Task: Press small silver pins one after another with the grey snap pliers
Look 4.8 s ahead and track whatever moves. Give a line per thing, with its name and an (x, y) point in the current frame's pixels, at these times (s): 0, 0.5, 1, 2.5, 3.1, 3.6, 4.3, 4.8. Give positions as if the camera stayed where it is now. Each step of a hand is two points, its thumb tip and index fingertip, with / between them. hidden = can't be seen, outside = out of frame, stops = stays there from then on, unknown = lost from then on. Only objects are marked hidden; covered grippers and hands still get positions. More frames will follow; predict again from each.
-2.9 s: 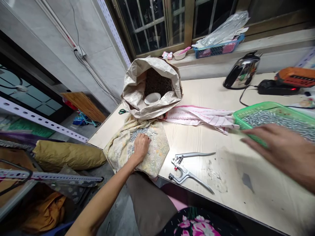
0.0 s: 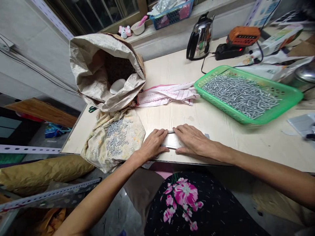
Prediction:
grey snap pliers: (167, 141) (172, 141) (161, 138) (165, 147) (163, 145) stops
small silver pin: hidden hidden hidden hidden (135, 136) (154, 151) stops
left hand: (171, 150)/(171, 132) (174, 144)/(171, 144) (176, 150)/(176, 141) (125, 135)/(127, 137) (133, 138)/(136, 137) (154, 150)/(153, 152) (157, 153)/(153, 157) (156, 151)/(154, 151)
right hand: (175, 150)/(171, 134) (175, 143)/(179, 141) (179, 138)/(177, 132) unknown

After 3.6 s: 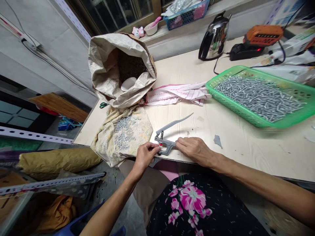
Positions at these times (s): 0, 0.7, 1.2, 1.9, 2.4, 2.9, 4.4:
grey snap pliers: (169, 142) (169, 143) (170, 144) (180, 137) (178, 132) (164, 140) (150, 132)
left hand: (161, 147)/(159, 149) (163, 150)/(159, 154) (163, 148)/(160, 148) (182, 144)/(178, 137) (181, 141)/(180, 132) (193, 161)/(192, 150) (137, 120)/(138, 122)
right hand: (181, 144)/(180, 150) (180, 151)/(176, 125) (180, 145)/(175, 132) (188, 142)/(186, 136) (186, 141)/(186, 132) (182, 127)/(185, 127) (184, 122)/(179, 121)

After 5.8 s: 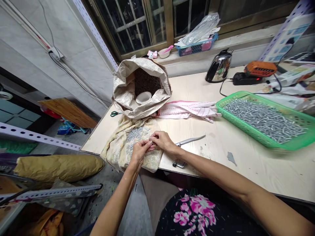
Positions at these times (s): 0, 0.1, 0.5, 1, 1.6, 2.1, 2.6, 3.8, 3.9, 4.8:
grey snap pliers: (182, 146) (182, 146) (182, 146) (182, 146) (182, 146) (182, 146) (188, 152) (194, 150) (193, 151) (192, 154)
small silver pin: (150, 141) (150, 140) (148, 139) (148, 141) (149, 141) (147, 140) (174, 154) (176, 160) (176, 161) (177, 164)
left hand: (154, 142)/(152, 142) (154, 142)/(151, 142) (153, 142)/(151, 139) (150, 141)/(149, 141) (150, 139)/(150, 140) (148, 138)/(148, 141) (173, 155)/(175, 156) (178, 159)/(174, 161) (179, 160)/(174, 163) (180, 162)/(173, 166)
right hand: (151, 138)/(150, 140) (151, 138)/(150, 140) (150, 141)/(147, 140) (150, 143)/(147, 140) (149, 141)/(148, 145) (152, 141)/(150, 136) (199, 162)/(196, 160) (204, 159)/(203, 167) (203, 159)/(202, 166) (199, 163)/(195, 145)

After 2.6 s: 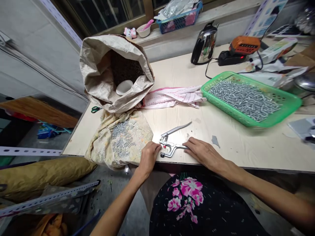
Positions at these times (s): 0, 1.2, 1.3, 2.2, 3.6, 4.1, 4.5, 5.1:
grey snap pliers: (172, 144) (177, 141) (177, 142) (177, 144) (173, 143) (174, 135) (174, 135) (171, 147)
small silver pin: (161, 146) (163, 151) (164, 153) (164, 155) (163, 154) hidden hidden hidden
left hand: (161, 147)/(163, 147) (165, 150)/(162, 153) (166, 151)/(162, 154) (167, 153)/(161, 158) (192, 164)/(193, 149) (200, 187)/(200, 172) (138, 134)/(141, 130) (151, 141)/(151, 142)
right hand: (186, 150)/(183, 148) (190, 147)/(189, 154) (188, 147)/(189, 153) (186, 151)/(181, 134) (190, 134)/(191, 133) (163, 154)/(165, 153) (161, 138)/(160, 139) (180, 152)/(181, 153)

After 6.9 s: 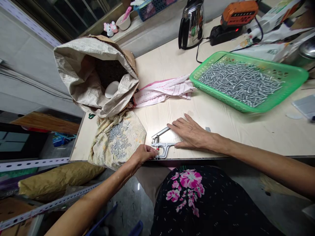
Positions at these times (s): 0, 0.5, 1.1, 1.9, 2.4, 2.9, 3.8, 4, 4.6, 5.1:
grey snap pliers: (164, 143) (173, 142) (174, 137) (151, 152) (140, 165) (125, 163) (125, 163) (125, 163) (148, 152) (154, 148)
small silver pin: hidden hidden hidden hidden hidden hidden (123, 145) (122, 143) (153, 151) (153, 153)
left hand: (162, 151)/(155, 156) (176, 148)/(175, 132) (176, 140)/(176, 139) (190, 170)/(185, 150) (184, 172)/(182, 157) (130, 148)/(133, 148) (121, 144)/(124, 146) (120, 142)/(123, 143) (152, 150)/(152, 152) (153, 149)/(151, 153)
right hand: (175, 145)/(168, 128) (177, 147)/(170, 129) (179, 138)/(180, 140) (166, 133)/(165, 132) (143, 146)/(144, 147) (205, 96)/(200, 88) (124, 147)/(128, 147) (124, 145)/(128, 145) (173, 151)/(176, 153) (175, 149)/(175, 152)

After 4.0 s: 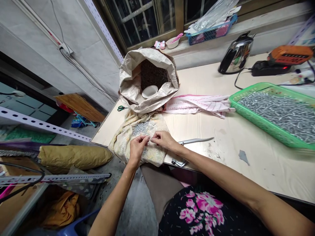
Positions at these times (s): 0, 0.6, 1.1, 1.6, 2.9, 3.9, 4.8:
grey snap pliers: (183, 146) (196, 149) (205, 147) (211, 147) (219, 145) (227, 144) (236, 148)
small silver pin: (150, 138) (178, 155) (178, 157) (179, 157) (180, 157) (181, 156) hidden
left hand: (150, 136)/(149, 138) (177, 154)/(176, 156) (178, 154)/(173, 157) (180, 156)/(175, 159) (180, 159)/(174, 162) (185, 160)/(176, 159) (199, 160)/(201, 144)
right hand: (151, 140)/(154, 141) (201, 162)/(202, 165) (202, 161)/(201, 164) (205, 161)/(201, 165) (205, 161)/(203, 167) (203, 166)/(201, 137) (202, 163)/(203, 141)

